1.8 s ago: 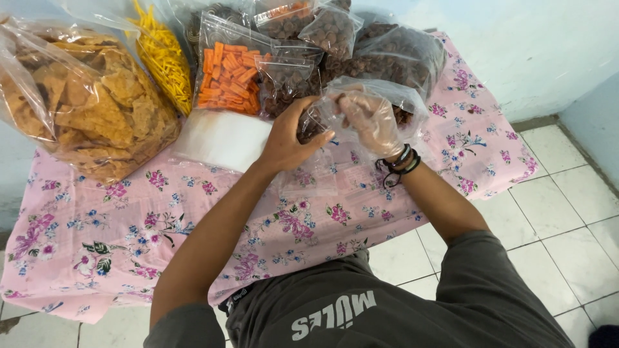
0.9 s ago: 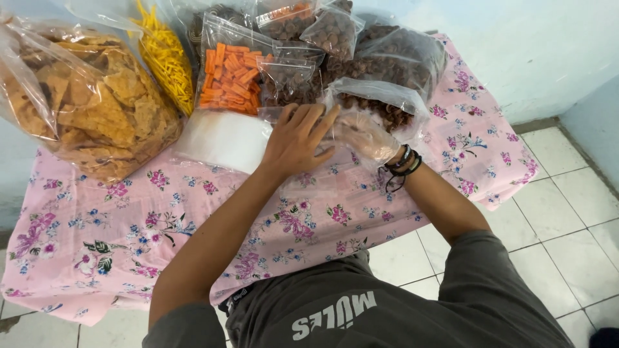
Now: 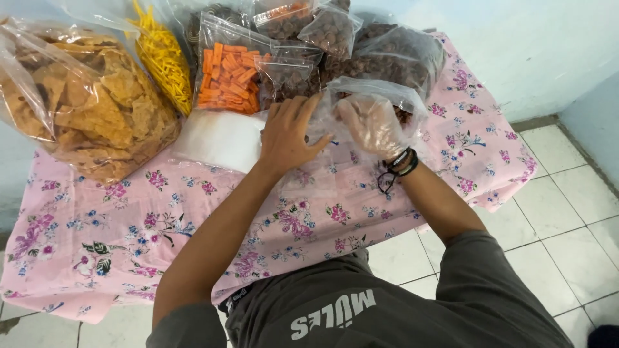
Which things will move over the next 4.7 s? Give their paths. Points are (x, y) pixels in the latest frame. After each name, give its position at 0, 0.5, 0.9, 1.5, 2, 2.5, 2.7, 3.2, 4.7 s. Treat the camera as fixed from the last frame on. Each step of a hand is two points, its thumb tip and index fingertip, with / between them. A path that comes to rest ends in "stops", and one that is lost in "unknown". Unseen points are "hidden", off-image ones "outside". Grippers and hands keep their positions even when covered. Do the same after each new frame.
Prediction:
right hand: (338, 107)/(331, 117) (367, 123)/(373, 122) (359, 120)/(359, 117) (330, 113)/(322, 109) (330, 110)/(326, 110) (327, 117)/(322, 117) (351, 121)/(352, 118) (365, 119)/(366, 115) (348, 120)/(346, 110)

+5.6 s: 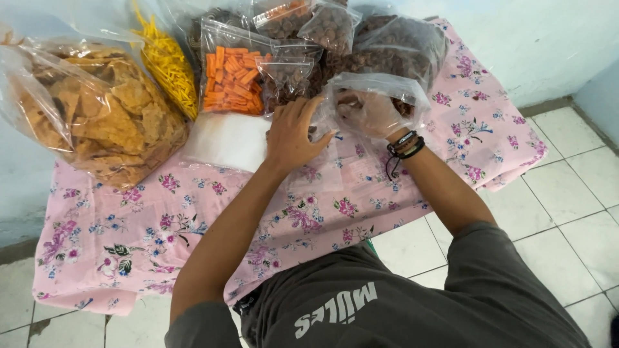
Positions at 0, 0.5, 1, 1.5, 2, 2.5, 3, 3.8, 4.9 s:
right hand: (341, 110)/(336, 97) (348, 112)/(342, 101) (334, 98)/(338, 89) (328, 110)/(332, 103) (331, 110)/(327, 102) (338, 106)/(339, 128) (351, 116)/(353, 118) (329, 106)/(326, 100) (374, 105)/(371, 114)

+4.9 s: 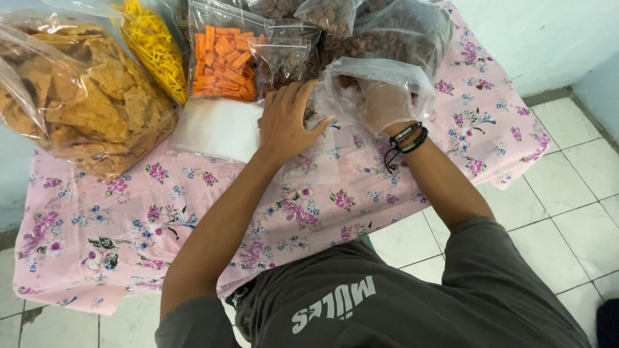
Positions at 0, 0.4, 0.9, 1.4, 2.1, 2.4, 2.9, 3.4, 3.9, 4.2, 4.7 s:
right hand: (373, 93)/(370, 102) (345, 101)/(348, 85) (343, 88)/(347, 84) (344, 87)/(355, 87) (340, 87)/(345, 77) (336, 90)/(336, 78) (322, 107)/(324, 90) (323, 102)/(330, 90) (331, 94)/(324, 93) (332, 106)/(320, 97) (329, 102)/(330, 92)

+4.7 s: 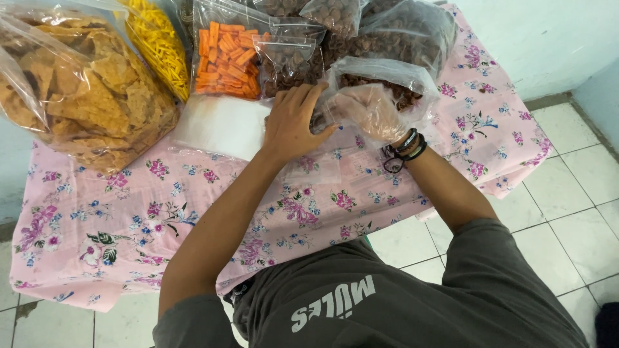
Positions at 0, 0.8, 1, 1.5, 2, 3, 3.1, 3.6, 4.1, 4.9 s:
right hand: (334, 102)/(335, 92) (344, 104)/(331, 87) (342, 112)/(325, 97) (337, 106)/(335, 126) (340, 100)/(338, 110) (342, 103)/(349, 101) (343, 102)/(353, 102) (347, 103)/(353, 107) (346, 107)/(343, 96) (328, 103)/(333, 88)

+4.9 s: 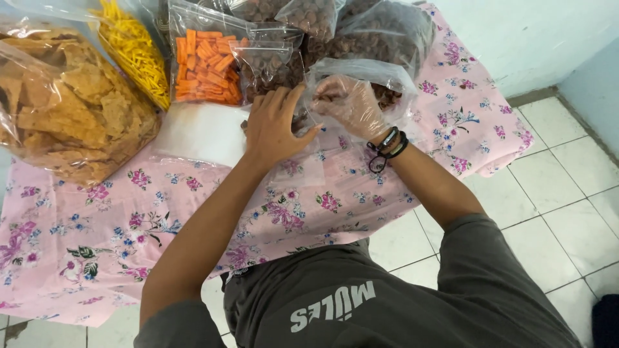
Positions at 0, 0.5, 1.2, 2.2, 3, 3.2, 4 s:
right hand: (308, 107)/(312, 91) (304, 110)/(306, 105) (312, 104)/(307, 94) (330, 110)/(338, 100) (349, 114)/(358, 111) (358, 108)/(359, 110) (318, 101)/(321, 86)

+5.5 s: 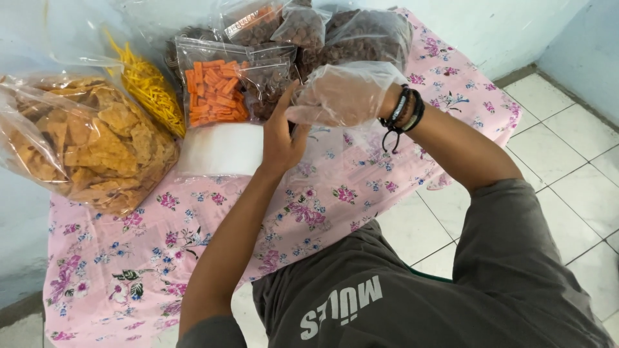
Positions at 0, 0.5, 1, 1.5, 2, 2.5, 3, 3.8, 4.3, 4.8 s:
small clear zip bag of brown snacks: (293, 111) (288, 100) (286, 100) (283, 100) (294, 104) (292, 108) (299, 112) (286, 101) (298, 103) (298, 105)
left hand: (309, 115)/(293, 81) (310, 105)/(279, 75) (302, 103)/(280, 79) (303, 104)/(272, 82) (304, 104)/(291, 86) (304, 112)/(286, 85) (321, 118)/(290, 87) (308, 105)/(282, 84) (311, 114)/(295, 100) (304, 115)/(293, 101)
right hand: (291, 115)/(329, 118) (292, 75)/(310, 84) (340, 106)/(342, 107) (329, 105)/(333, 102) (328, 99)/(324, 94) (296, 98)/(298, 87) (299, 99)/(301, 94) (327, 105)/(336, 100) (331, 108)/(323, 92) (333, 104)/(334, 105)

